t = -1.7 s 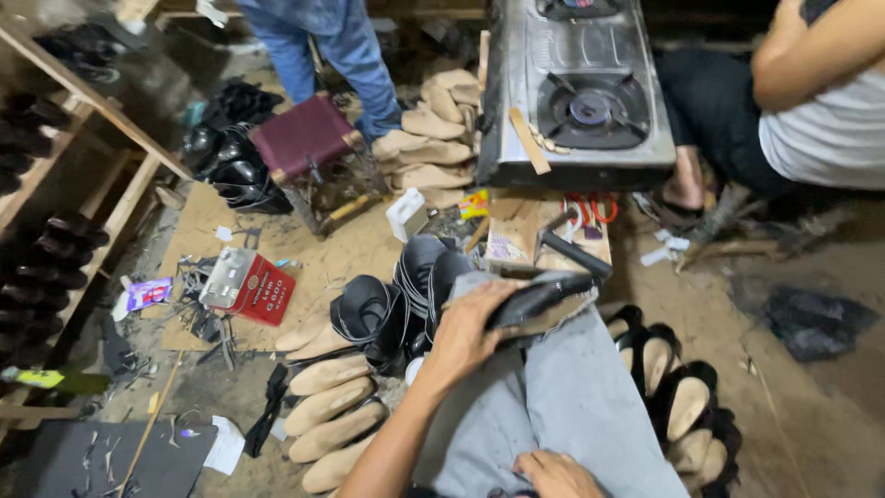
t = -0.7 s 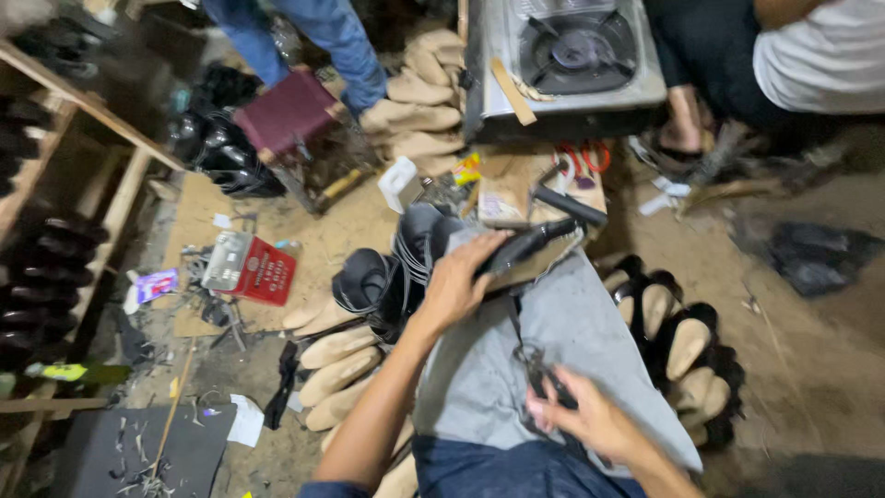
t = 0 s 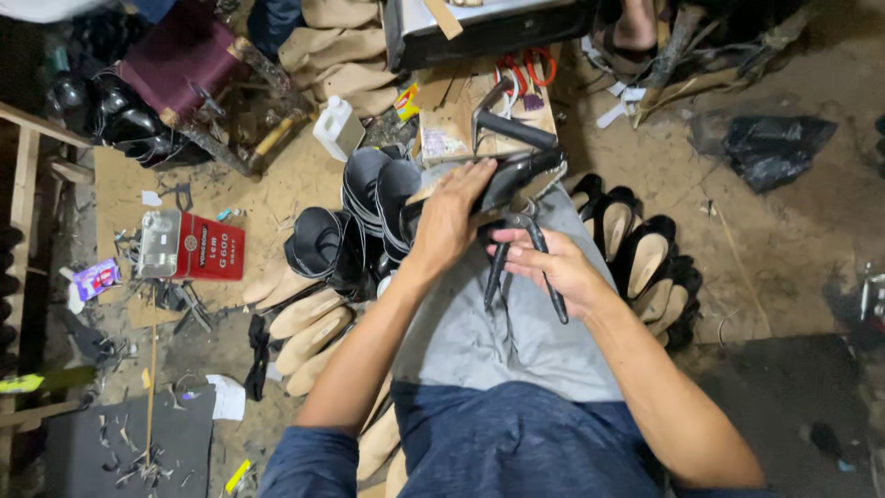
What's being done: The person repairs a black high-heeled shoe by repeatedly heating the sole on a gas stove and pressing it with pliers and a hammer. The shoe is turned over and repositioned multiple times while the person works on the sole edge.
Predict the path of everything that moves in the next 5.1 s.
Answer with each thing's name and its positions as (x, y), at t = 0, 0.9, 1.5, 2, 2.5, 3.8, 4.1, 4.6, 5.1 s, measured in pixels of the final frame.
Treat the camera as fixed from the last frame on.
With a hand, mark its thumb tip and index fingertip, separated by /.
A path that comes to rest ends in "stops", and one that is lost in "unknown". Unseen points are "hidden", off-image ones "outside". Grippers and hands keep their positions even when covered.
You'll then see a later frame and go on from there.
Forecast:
black shoe on a wooden last: (501, 187) (492, 185) (511, 183) (510, 175) (508, 177) (511, 170) stops
black-handled pincer pliers: (523, 257) (524, 237) (491, 236) (488, 227) (526, 203) (530, 188) (532, 190) (538, 192) (546, 195)
left hand: (493, 215)/(492, 161) (450, 222)/(450, 182) (455, 225)/(465, 186) (480, 197)/(471, 161) (489, 201)/(482, 155) (507, 181)/(503, 136) (502, 194)/(502, 137) (513, 177)/(513, 141) (517, 175)/(515, 148)
right hand: (515, 250)/(498, 236) (509, 226)/(506, 226) (491, 255)/(505, 249) (492, 243)/(507, 235) (553, 231)/(551, 217) (552, 214)/(556, 201) (562, 219)/(558, 207) stops

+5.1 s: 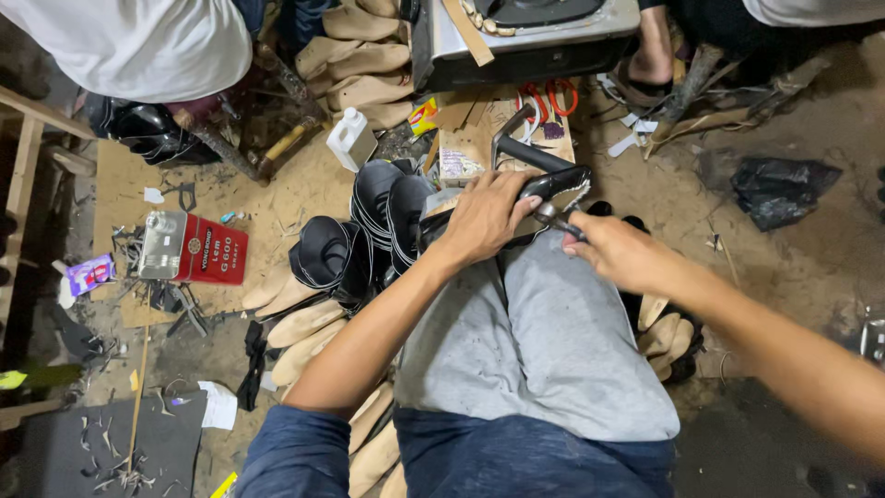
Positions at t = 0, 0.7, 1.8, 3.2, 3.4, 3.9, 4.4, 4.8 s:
black shoe on a wooden last: (528, 195) (531, 217) (506, 215) (501, 211) (500, 211) (513, 208) (507, 206) (505, 208)
black-handled pincer pliers: (567, 227) (552, 407) stops
black-handled cobbler's hammer: (520, 149) (520, 149) (618, 244) (586, 245) (528, 228) (522, 239) (530, 236) (557, 243)
left hand: (536, 203)/(535, 175) (543, 220)/(528, 200) (496, 235)/(504, 190) (460, 233)/(444, 200) stops
right hand: (572, 251)/(576, 240) (587, 146)/(582, 143) (592, 266)/(601, 259) (539, 254)/(543, 246) (517, 255)/(523, 251) (503, 251)/(511, 238) (512, 256)/(519, 247) (530, 255)/(537, 244)

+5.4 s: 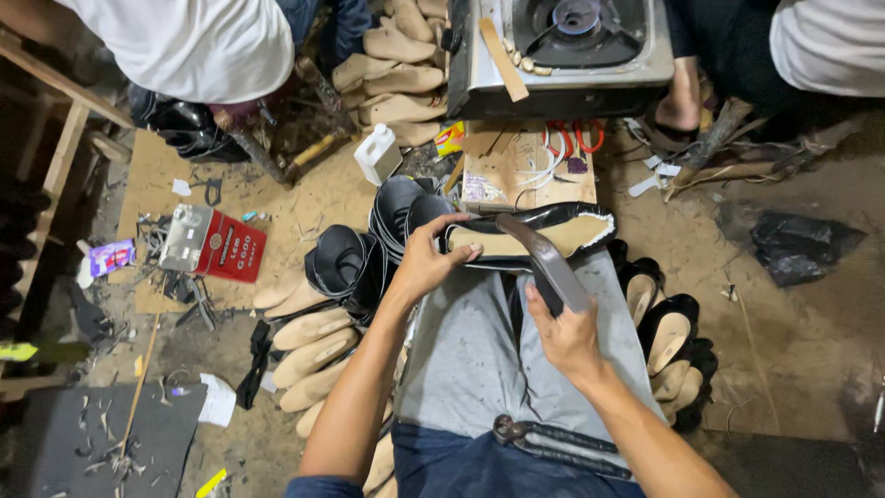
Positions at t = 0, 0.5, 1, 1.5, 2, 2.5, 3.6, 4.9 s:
black shoe on a wooden last: (528, 238) (520, 242) (524, 238) (523, 240) (531, 255) (525, 279) (514, 262) (527, 261)
black-handled pincer pliers: (556, 444) (556, 444) (556, 444) (556, 444) (556, 444) (556, 444) (541, 419) (531, 309)
black-handled cobbler's hammer: (548, 271) (599, 260) (558, 254) (613, 245) (672, 186) (555, 172) (563, 179) (563, 179)
left hand: (475, 251)/(468, 220) (478, 251)/(472, 219) (479, 249)/(473, 217) (477, 249)/(471, 217) (480, 285)/(465, 239) (454, 319)/(443, 276) (495, 283)/(492, 251) (498, 287)/(508, 257)
right hand: (529, 285)/(537, 273) (573, 275)/(579, 267) (550, 272)/(564, 255) (609, 260)/(607, 277) (658, 199)/(652, 218) (568, 190)/(579, 165) (531, 422)/(545, 410) (520, 320)/(531, 314)

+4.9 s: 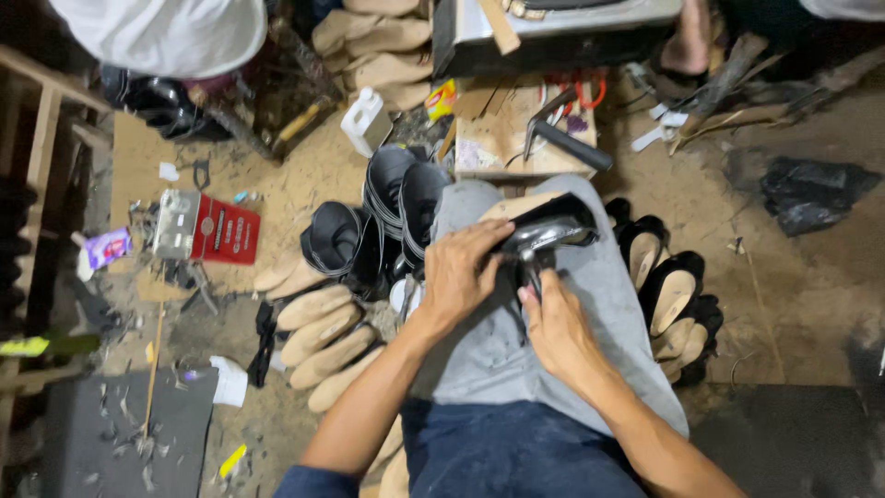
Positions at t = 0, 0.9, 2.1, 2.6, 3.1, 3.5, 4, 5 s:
black shoe on a wooden last: (526, 227) (531, 214) (523, 223) (535, 224) (546, 229) (535, 226) stops
black-handled pincer pliers: (531, 277) (568, 237) (550, 307) (537, 289) (549, 309) (525, 291) (529, 290) (545, 285)
left hand: (497, 256)/(506, 224) (527, 230)/(523, 193) (504, 266)/(503, 210) (490, 276)/(500, 226) (501, 281)/(514, 232) (493, 277)/(505, 227) (484, 278)/(503, 226) (493, 249)/(502, 211)
right hand: (521, 287)/(532, 280) (571, 266)/(579, 249) (537, 299)/(524, 295) (516, 293)/(523, 292) (523, 307)/(524, 301) (513, 296)/(528, 286) (525, 294)/(529, 287) (541, 287)/(543, 279)

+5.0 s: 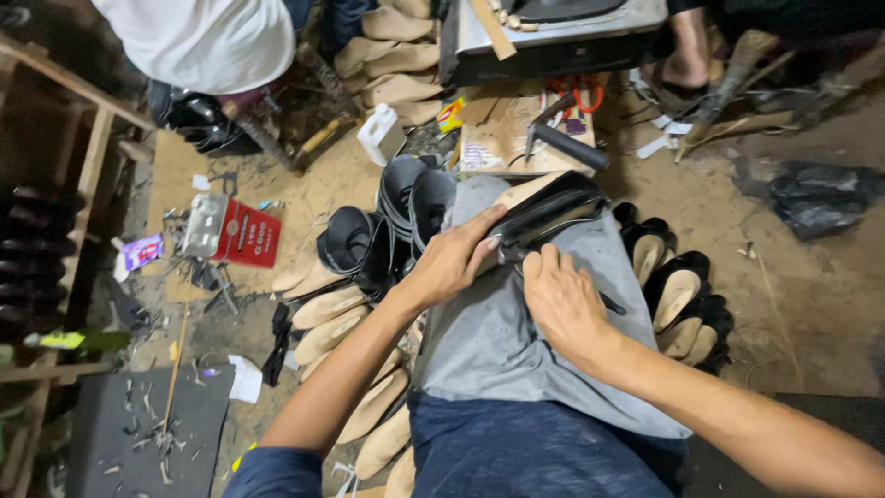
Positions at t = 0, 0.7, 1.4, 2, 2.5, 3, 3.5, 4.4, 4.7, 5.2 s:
black shoe on a wooden last: (534, 221) (535, 217) (523, 213) (517, 232) (546, 232) (547, 230) (551, 223) (538, 228) stops
black-handled pincer pliers: (542, 274) (532, 264) (531, 374) (538, 371) stops
black-handled cobbler's hammer: (559, 140) (559, 140) (559, 140) (549, 145) (730, 126) (634, 302) (539, 281) (594, 253) (589, 251) (640, 243)
left hand: (493, 241)/(502, 206) (502, 236)/(507, 201) (498, 232)/(501, 199) (485, 296)/(472, 234) (508, 264)/(504, 229) (515, 266)/(509, 227) (509, 262)/(505, 227) (505, 263)/(500, 234) stops
right hand: (542, 281)/(543, 273) (528, 278)/(542, 272) (523, 363)/(513, 343) (559, 167)/(572, 146) (673, 189)/(687, 176) (578, 301)/(587, 286) (547, 300)/(557, 278) (580, 269)/(588, 269) (582, 269)/(588, 264) (605, 244)/(614, 249)

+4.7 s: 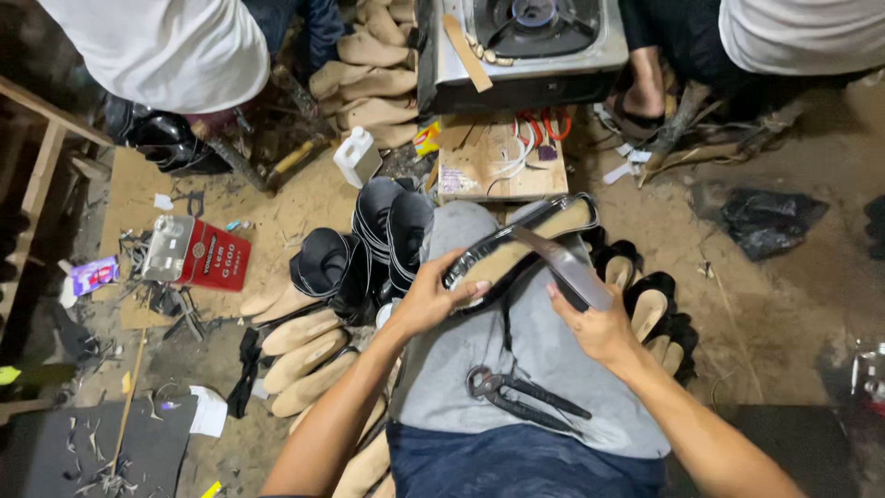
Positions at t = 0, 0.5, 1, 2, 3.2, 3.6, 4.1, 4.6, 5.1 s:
black shoe on a wooden last: (517, 252) (512, 254) (511, 255) (510, 250) (491, 281) (523, 246) (530, 242) (466, 266) (507, 263)
black-handled cobbler's hammer: (567, 274) (616, 267) (601, 271) (604, 207) (539, 181) stops
left hand: (485, 286)/(480, 261) (480, 289)/(477, 260) (482, 289)/(478, 258) (440, 287)/(459, 241) (440, 283)/(419, 251) (477, 254)/(477, 225) (480, 265)/(483, 222) (401, 266)/(477, 250) (451, 252)/(529, 255)
right hand: (560, 292)/(565, 286) (582, 268)/(590, 272) (568, 281)/(577, 269) (577, 240)/(583, 254) (528, 289)/(523, 278) (556, 304)/(552, 277) (563, 309)/(556, 278) (519, 340)/(507, 321) (562, 353)/(550, 325)

